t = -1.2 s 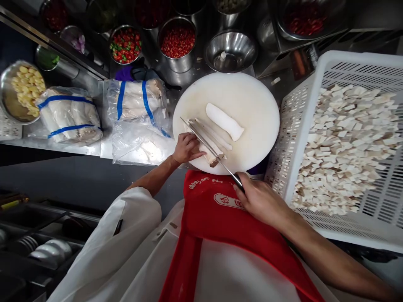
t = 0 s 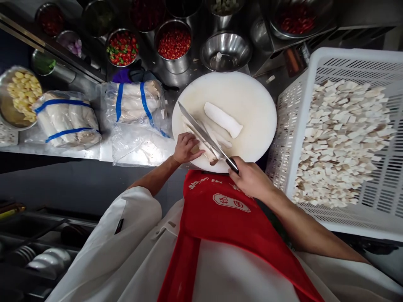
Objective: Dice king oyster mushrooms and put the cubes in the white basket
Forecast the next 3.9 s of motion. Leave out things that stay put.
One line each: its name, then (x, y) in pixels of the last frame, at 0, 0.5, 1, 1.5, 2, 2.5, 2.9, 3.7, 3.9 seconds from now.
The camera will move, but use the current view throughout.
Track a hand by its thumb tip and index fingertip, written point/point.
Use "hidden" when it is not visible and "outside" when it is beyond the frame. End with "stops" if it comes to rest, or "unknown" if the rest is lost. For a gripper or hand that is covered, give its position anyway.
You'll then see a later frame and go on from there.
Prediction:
steel cleaver with black handle: (208, 138) (214, 154) (213, 152) (208, 146) (227, 129) (261, 153) (255, 152) (221, 171) (217, 171)
left hand: (204, 152)/(198, 143) (202, 152)/(197, 146) (200, 150)/(197, 146) (197, 148)/(196, 143) (197, 149)/(198, 140) (206, 162)/(204, 157) (210, 159)/(206, 154) (207, 166)/(204, 163) (205, 166)/(203, 162)
right hand: (231, 170)/(229, 165) (241, 189)/(236, 181) (233, 182)/(232, 177) (223, 172)/(215, 159) (237, 169)/(232, 156) (253, 188)/(251, 175) (261, 190)/(254, 175) (245, 195)/(236, 187) (243, 195)/(231, 185)

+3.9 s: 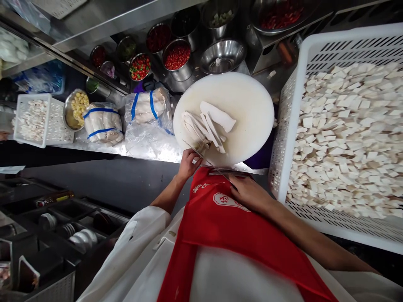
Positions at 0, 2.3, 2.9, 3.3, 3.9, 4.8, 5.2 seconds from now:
steel cleaver with black handle: (209, 162) (236, 164) (233, 134) (231, 133) (226, 132) (212, 131) (205, 125)
king oyster mushroom piece: (203, 131) (195, 135) (210, 120) (207, 124) (207, 129) (204, 128) (201, 129)
left hand: (201, 159)/(200, 155) (187, 141)/(196, 127) (208, 135)/(206, 113) (203, 137)/(202, 118) (204, 143)/(202, 124) (202, 144)/(196, 125) (199, 143)/(192, 127)
right hand: (232, 185)/(223, 177) (238, 198)/(235, 188) (234, 160)/(237, 149) (236, 162)/(235, 152) (236, 156)/(233, 146) (221, 157)/(220, 147) (215, 152)/(214, 143)

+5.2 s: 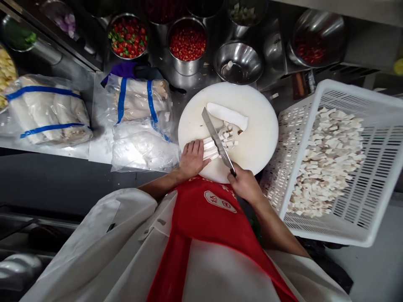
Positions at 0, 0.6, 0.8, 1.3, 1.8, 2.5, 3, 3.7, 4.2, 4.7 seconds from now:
steel cleaver with black handle: (219, 143) (219, 151) (206, 143) (204, 148) (201, 157) (201, 166) (196, 155) (196, 152) (189, 155) (201, 141)
king oyster mushroom piece: (212, 146) (207, 148) (210, 145) (210, 143) (210, 144) (208, 145) (212, 144) (210, 144) (209, 142) (219, 140)
left hand: (209, 161)/(202, 141) (205, 161)/(198, 146) (203, 160)/(199, 148) (199, 160)/(199, 159) (196, 162)/(196, 161) (192, 170)/(189, 166) (196, 165)/(195, 164) (186, 167)/(188, 164) (187, 167)/(189, 164) (193, 160)/(194, 158)
right hand: (232, 177)/(227, 164) (228, 184)/(223, 170) (218, 176)/(214, 165) (215, 179)/(210, 169) (214, 189)/(209, 179) (213, 200)/(206, 188) (206, 184)/(203, 176) (205, 189)/(199, 177) (199, 183)/(195, 171) (210, 175)/(206, 171)

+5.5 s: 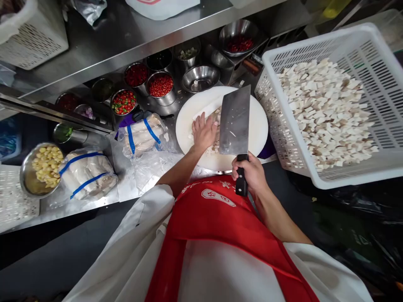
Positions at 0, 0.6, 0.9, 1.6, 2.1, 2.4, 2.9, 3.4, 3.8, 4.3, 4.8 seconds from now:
steel cleaver with black handle: (236, 130) (243, 145) (244, 148) (233, 144) (264, 160) (238, 150) (223, 149) (326, 123) (387, 137) (312, 153) (257, 132)
king oyster mushroom piece: (212, 133) (212, 130) (213, 129) (216, 131) (218, 128) (221, 125) (222, 123) (348, 85) (370, 102) hidden hidden
small heap of mushroom cubes: hidden hidden hidden hidden hidden hidden hidden (240, 108) (240, 108) (247, 107) (226, 112)
left hand: (215, 122)/(212, 116) (203, 140)/(206, 137) (206, 143)/(204, 138) (206, 136)/(206, 131) (212, 139)/(205, 126) (223, 141)/(217, 126) (223, 136)/(218, 126) (353, 99)/(346, 81) (372, 127)/(367, 122) (261, 89)/(257, 91) (228, 122)/(229, 123)
right hand: (234, 163)/(239, 160) (240, 182)/(243, 179) (242, 185)/(244, 183) (239, 185)/(235, 165) (263, 181)/(265, 183) (234, 170)/(236, 172) (218, 166)/(220, 170) (309, 148)/(308, 153) (395, 158)/(390, 162) (321, 182)/(317, 193) (257, 151)/(259, 156)

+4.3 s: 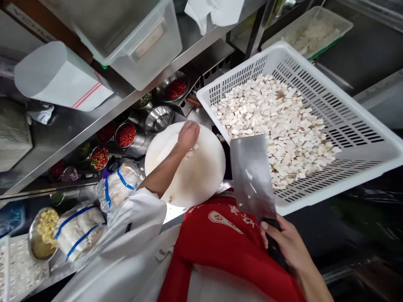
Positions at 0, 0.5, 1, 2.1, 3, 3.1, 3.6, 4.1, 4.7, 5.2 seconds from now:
steel cleaver with black handle: (254, 185) (210, 165) (190, 159) (197, 174) (188, 176) (206, 164) (307, 156) (237, 158) (191, 160) (191, 177)
king oyster mushroom piece: (169, 146) (169, 146) (169, 146) (169, 146) (169, 146) (169, 146) (169, 146) (167, 141) (185, 175) (186, 177)
small heap of mushroom cubes: (190, 148) (176, 155) (173, 160) (182, 179) (182, 169) (199, 154) (293, 132) hidden hidden hidden
left hand: (202, 127)/(202, 126) (182, 163)/(184, 161) (174, 163)/(166, 157) (188, 191)/(184, 172) (185, 164)/(183, 157) (203, 148)/(201, 141) (305, 127)/(308, 120) (176, 132)/(170, 130) (183, 184)/(182, 177) (187, 181)/(184, 177)
right hand: (259, 220)/(263, 229) (210, 187)/(216, 190) (198, 178)/(205, 177) (204, 200)/(209, 196) (193, 204)/(197, 201) (208, 196)/(212, 191) (309, 184)/(322, 188) unknown

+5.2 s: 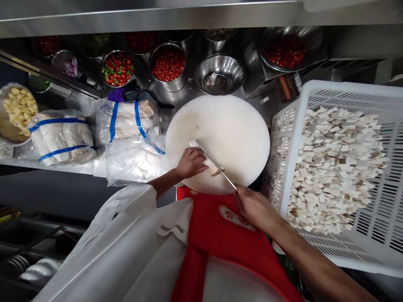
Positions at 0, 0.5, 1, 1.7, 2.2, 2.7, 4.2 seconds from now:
steel cleaver with black handle: (218, 168) (215, 170) (208, 159) (242, 182) (225, 174) (212, 169) hidden
king oyster mushroom piece: (207, 161) (203, 159) (208, 156) (209, 155) (202, 157) (199, 158) (186, 156)
left hand: (208, 167)/(206, 160) (205, 168)/(205, 164) (203, 166)/(201, 163) (207, 164)/(204, 150) (197, 165)/(198, 152) (194, 165)/(195, 154) (182, 171)/(184, 165)
right hand: (236, 193)/(231, 191) (233, 195)/(229, 192) (226, 191)/(221, 178) (239, 212)/(239, 198) (227, 210)/(228, 197) (220, 200)/(220, 190) unknown

